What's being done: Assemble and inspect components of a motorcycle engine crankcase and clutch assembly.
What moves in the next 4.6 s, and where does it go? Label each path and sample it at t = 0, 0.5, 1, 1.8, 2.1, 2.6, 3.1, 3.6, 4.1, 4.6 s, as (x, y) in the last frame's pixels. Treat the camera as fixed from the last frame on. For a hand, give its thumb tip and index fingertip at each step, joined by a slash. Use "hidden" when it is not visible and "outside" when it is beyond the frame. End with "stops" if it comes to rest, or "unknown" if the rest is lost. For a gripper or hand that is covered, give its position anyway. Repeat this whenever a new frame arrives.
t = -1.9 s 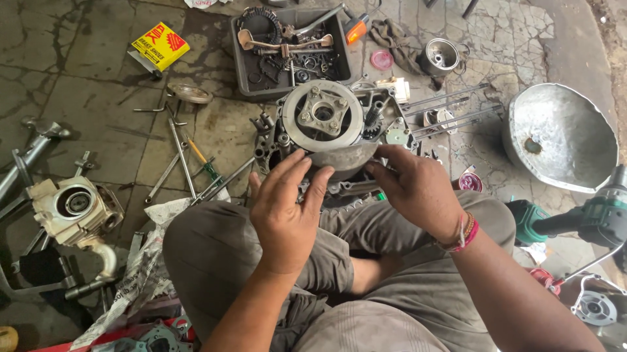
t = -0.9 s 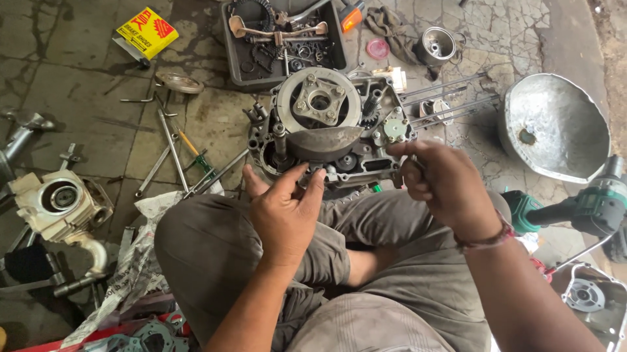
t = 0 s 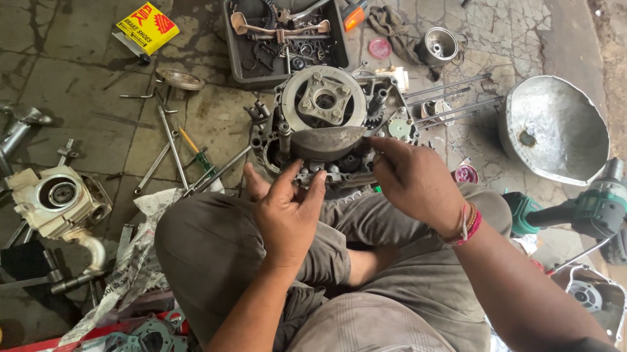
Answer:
left hand: (323, 175)/(305, 162) (321, 176)/(310, 164) (324, 177)/(296, 150) (319, 174)/(307, 165) (319, 177)/(311, 163) (322, 180)/(315, 164) (320, 178)/(314, 162) (321, 182)/(309, 162) stops
right hand: (381, 163)/(370, 141) (379, 162)/(368, 140) (377, 163)/(364, 139) (392, 147)/(383, 144) (392, 150)/(380, 138) (375, 152)/(369, 142) (368, 153)/(374, 143) (372, 156)/(367, 143) (362, 158)/(380, 144) (364, 157)/(379, 144)

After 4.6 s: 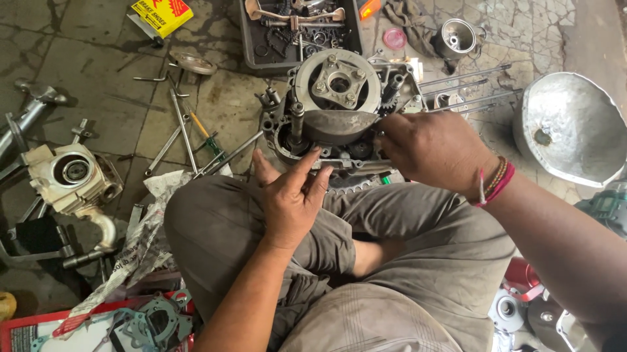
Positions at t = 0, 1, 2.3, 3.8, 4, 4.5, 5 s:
left hand: (331, 169)/(319, 147) (330, 171)/(320, 149) (304, 187)/(299, 176) (342, 144)/(337, 138) (344, 144)/(339, 137) (348, 145)/(344, 138) (347, 145)/(340, 135)
right hand: (377, 146)/(392, 134) (373, 141)/(395, 136) (345, 244)/(333, 230) (357, 239)/(348, 230) stops

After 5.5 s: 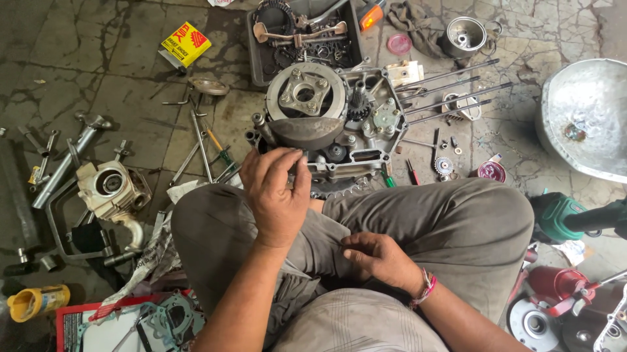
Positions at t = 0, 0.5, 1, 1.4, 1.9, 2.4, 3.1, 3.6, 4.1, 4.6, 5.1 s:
left hand: (307, 160)/(300, 153) (305, 159)/(300, 153) (305, 159)/(299, 154) (305, 159)/(297, 155) (306, 160)/(297, 157) (303, 161)/(294, 158) (190, 157)/(184, 151) (226, 185)/(217, 187) (225, 194)/(212, 184) (228, 195)/(228, 199) (221, 183)/(216, 183)
right hand: (347, 254)/(343, 246) (348, 254)/(343, 245) (347, 255)/(342, 246) (346, 256)/(341, 247) (347, 258)/(343, 248) (345, 259)/(342, 249) (548, 160)/(514, 152) (519, 175)/(501, 168) stops

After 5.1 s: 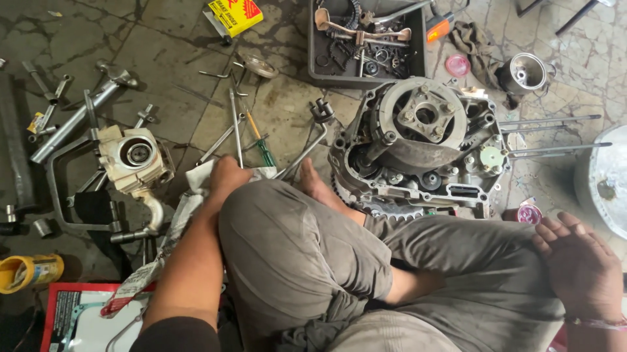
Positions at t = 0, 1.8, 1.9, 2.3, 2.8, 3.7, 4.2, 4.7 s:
steel T-handle socket wrench: (236, 129) (598, 198) (565, 143) (549, 135) (548, 134) (534, 120) (513, 108) (521, 119)
left hand: (246, 172)/(239, 171) (488, 256)/(470, 208) (527, 189)/(517, 129) (523, 139)/(503, 129) (539, 140)/(513, 127) (501, 127)/(467, 128) (496, 134)/(476, 125) (481, 134)/(482, 118)
right hand: (582, 233)/(563, 225) outside outside outside/(605, 3) (559, 60)/(591, 29) (564, 89)/(571, 38) (506, 72)/(540, 47) (553, 84)/(621, 8)

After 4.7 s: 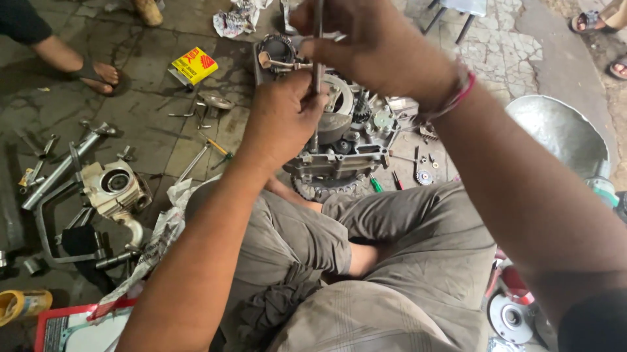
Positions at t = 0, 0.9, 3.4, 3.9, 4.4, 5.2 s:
steel T-handle socket wrench: (317, 70) (313, 79) (364, 69) (367, 66) (360, 73) (350, 66)
left hand: (325, 96)/(323, 86) (335, 107)/(325, 91) (375, 91)/(365, 78) (372, 92)/(359, 88) (371, 95)/(353, 97) (357, 100)/(344, 104)
right hand: (309, 41)/outside (297, 42)/(302, 32) (373, 46)/(362, 53) unknown

